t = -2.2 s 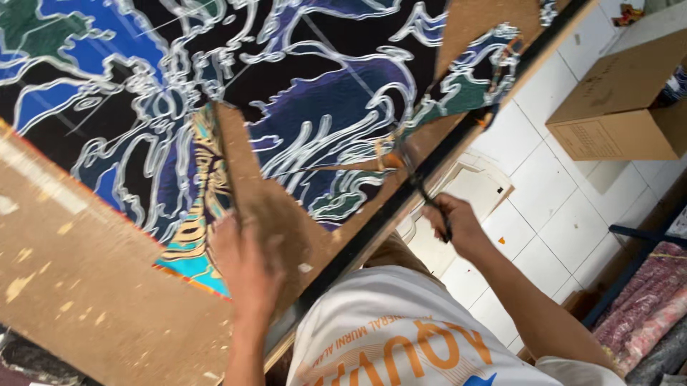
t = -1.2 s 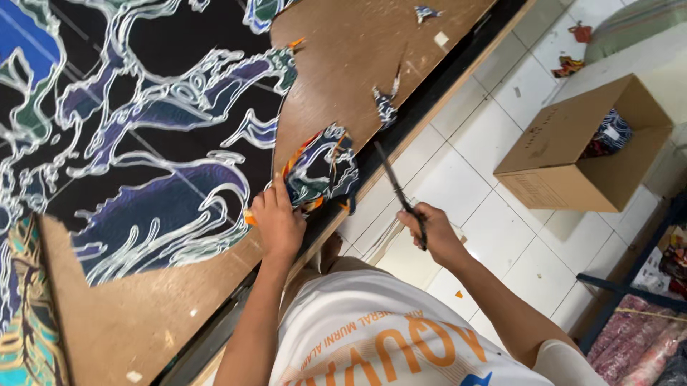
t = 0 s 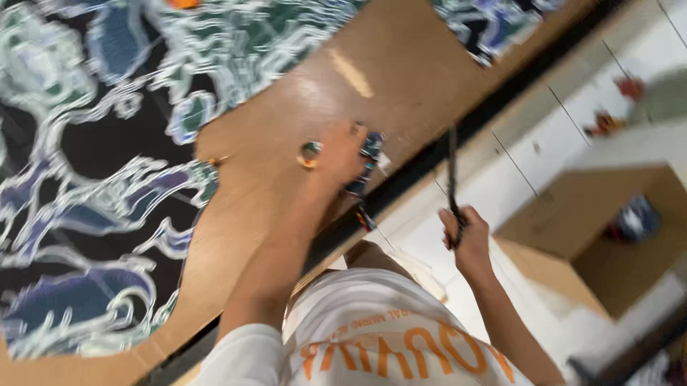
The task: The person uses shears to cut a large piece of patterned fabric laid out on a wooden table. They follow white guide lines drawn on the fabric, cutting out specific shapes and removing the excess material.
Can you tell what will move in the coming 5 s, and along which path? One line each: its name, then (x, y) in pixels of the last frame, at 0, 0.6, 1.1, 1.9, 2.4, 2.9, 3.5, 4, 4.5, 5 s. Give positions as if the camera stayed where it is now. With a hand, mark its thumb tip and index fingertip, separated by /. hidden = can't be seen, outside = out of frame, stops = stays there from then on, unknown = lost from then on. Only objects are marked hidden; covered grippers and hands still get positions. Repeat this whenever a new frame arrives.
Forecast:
black shears: (453, 193) (397, 97) (247, 227) (249, 220) (248, 215) (246, 212) (224, 194) (217, 190) (210, 187) (204, 185)
bunch of fabric scraps: (361, 163) (118, 352) hidden hidden hidden hidden hidden hidden hidden hidden
left hand: (358, 155)/(363, 133) (93, 361)/(73, 377) outside (178, 225)/(157, 206) (185, 207)/(177, 193) (186, 208)/(177, 192) (184, 206)/(173, 185) (186, 208)/(156, 180) (191, 210)/(161, 179) (177, 208)/(153, 181)
right hand: (441, 213)/(446, 222) (398, 121)/(408, 131) (248, 250)/(259, 252) (251, 236)/(270, 238) (251, 236)/(271, 233) (248, 228)/(269, 230) (228, 214)/(249, 213) (222, 211)/(243, 211) (214, 204)/(236, 207) (208, 204)/(230, 207)

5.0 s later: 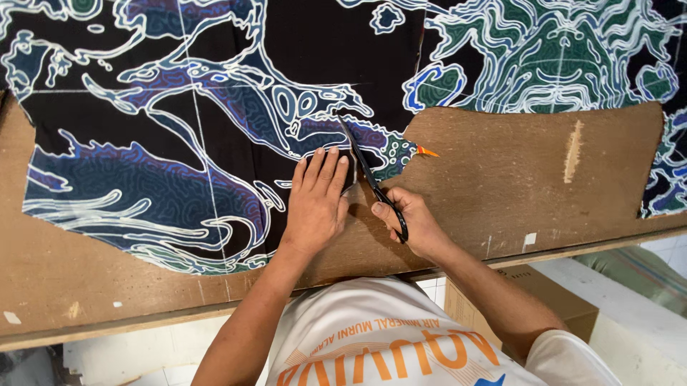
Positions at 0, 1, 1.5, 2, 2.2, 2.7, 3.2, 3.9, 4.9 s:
black shears: (371, 182) (336, 163) (335, 153) (355, 163) (398, 154) (447, 91) (447, 79) (431, 74) (382, 74)
left hand: (343, 195)/(342, 157) (315, 177)/(326, 153) (310, 174)/(322, 151) (322, 179)/(333, 156) (345, 192)/(353, 163) (380, 193)/(384, 159) (389, 193)/(392, 158) stops
right hand: (374, 207)/(383, 216) (330, 184)/(324, 194) (331, 170)/(321, 182) (357, 181)/(348, 196) (405, 170)/(403, 187) (459, 112)/(480, 104) (470, 103)/(487, 81) (448, 98)/(471, 75) (396, 94)/(422, 76)

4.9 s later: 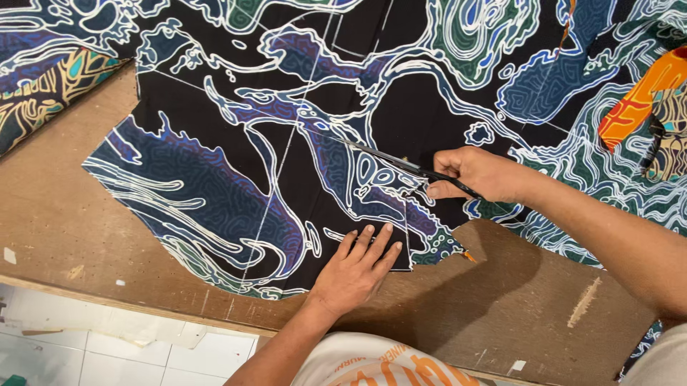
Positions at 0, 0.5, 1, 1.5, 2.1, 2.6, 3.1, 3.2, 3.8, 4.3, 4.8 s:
black shears: (419, 172) (393, 160) (369, 146) (340, 135) (299, 127) (275, 123) (246, 114) (235, 109) (220, 107) (408, 145) (464, 282)
sleeve-shaped patterned fabric piece: (252, 198) (252, 198) (252, 198) (252, 198) (252, 198) (252, 198) (252, 198) (252, 198) (252, 198) (260, 205) (273, 168)
left hand: (383, 273)/(397, 243) (385, 271)/(400, 243) (386, 270)/(398, 241) (384, 269)/(400, 241) (384, 265)/(397, 238) (387, 267)/(400, 240) (389, 268)/(400, 242) (389, 269)/(400, 242) (391, 267)/(403, 241) (386, 291)/(388, 260) (279, 204)/(247, 185)
right hand: (425, 195)/(451, 189) (404, 183)/(431, 178) (378, 168)/(406, 165) (352, 157)/(377, 155) (309, 145)/(336, 147) (280, 139)/(313, 138) (249, 131)/(286, 132) (238, 127)/(277, 127) (223, 127)/(261, 125) (406, 175)/(421, 186) (453, 294)/(450, 302)

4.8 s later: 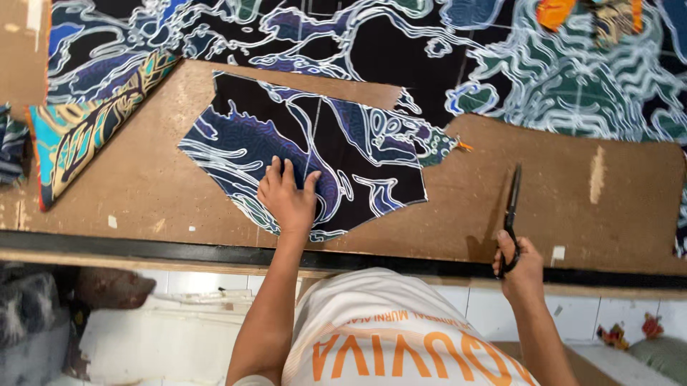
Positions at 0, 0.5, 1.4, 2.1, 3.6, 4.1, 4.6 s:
black shears: (510, 220) (473, 263) (509, 374) (564, 378) outside (654, 326) outside
sleeve-shaped patterned fabric piece: (306, 155) (294, 151) (424, 156) (418, 184) hidden hidden hidden
long metal ruler: hidden hidden outside outside (679, 117) (634, 131) (610, 122)
left hand: (316, 173)/(287, 161) (291, 163)/(286, 164) (455, 149)/(450, 149) (407, 211)/(403, 186) (587, 209)/(577, 186) (555, 208)/(549, 192) (538, 211)/(524, 207)
right hand: (502, 233)/(503, 246) (464, 271)/(463, 286) (497, 376)/outside (551, 382)/outside outside (645, 337)/(646, 351) outside

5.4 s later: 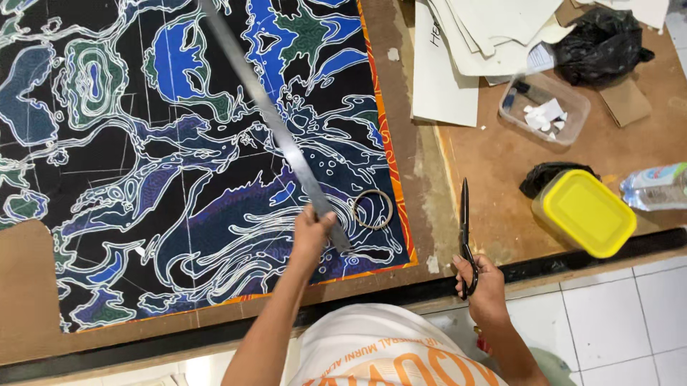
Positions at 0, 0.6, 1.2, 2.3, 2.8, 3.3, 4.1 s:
black shears: (466, 241) (462, 241) (446, 296) (338, 323) (326, 297) (322, 283) (320, 249)
long metal ruler: (274, 120) (330, 188) (358, 200) stops
left hand: (333, 216)/(330, 213) (372, 279)/(360, 273) (336, 297)/(330, 280) (305, 284)/(306, 266) stops
right hand: (457, 259)/(462, 267) (461, 263)/(466, 270) (454, 321)/(463, 316) (329, 340)/(343, 350) (321, 316)/(332, 333) (319, 295)/(329, 313) (322, 259)/(336, 276)

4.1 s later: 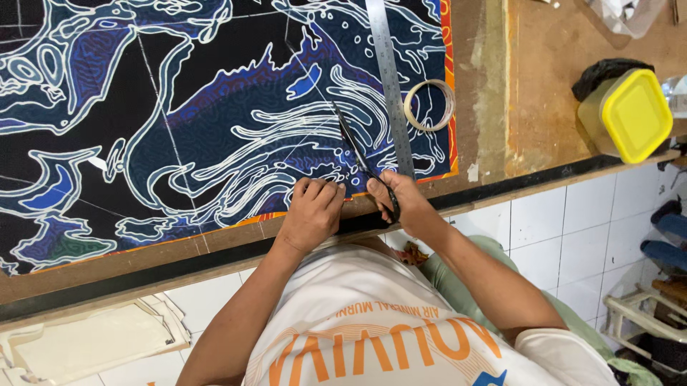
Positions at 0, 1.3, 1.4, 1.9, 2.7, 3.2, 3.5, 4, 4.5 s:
black shears: (365, 167) (350, 130) (348, 127) (339, 115) (345, 110) (325, 84) (318, 70) (316, 60) (325, 78)
large patterned fabric sheet: (220, 118) (220, 118) (220, 118) (220, 118) (203, 66) (198, 41) (188, 36) (186, 40) (162, 54)
left hand: (337, 202)/(345, 184) (341, 208)/(348, 190) (341, 207)/(348, 190) (340, 208)/(346, 192) (260, 180)/(257, 176) (252, 175)/(245, 168) (247, 171)/(242, 164) (247, 175)/(241, 166) (269, 203)/(263, 194)
right hand: (371, 181)/(380, 200) (356, 150)/(371, 166) (357, 150)/(371, 166) (343, 134)/(362, 152) (352, 124)/(354, 147) (321, 99)/(316, 123) (309, 86)/(309, 114) (308, 71)/(305, 100) (334, 75)/(333, 109)

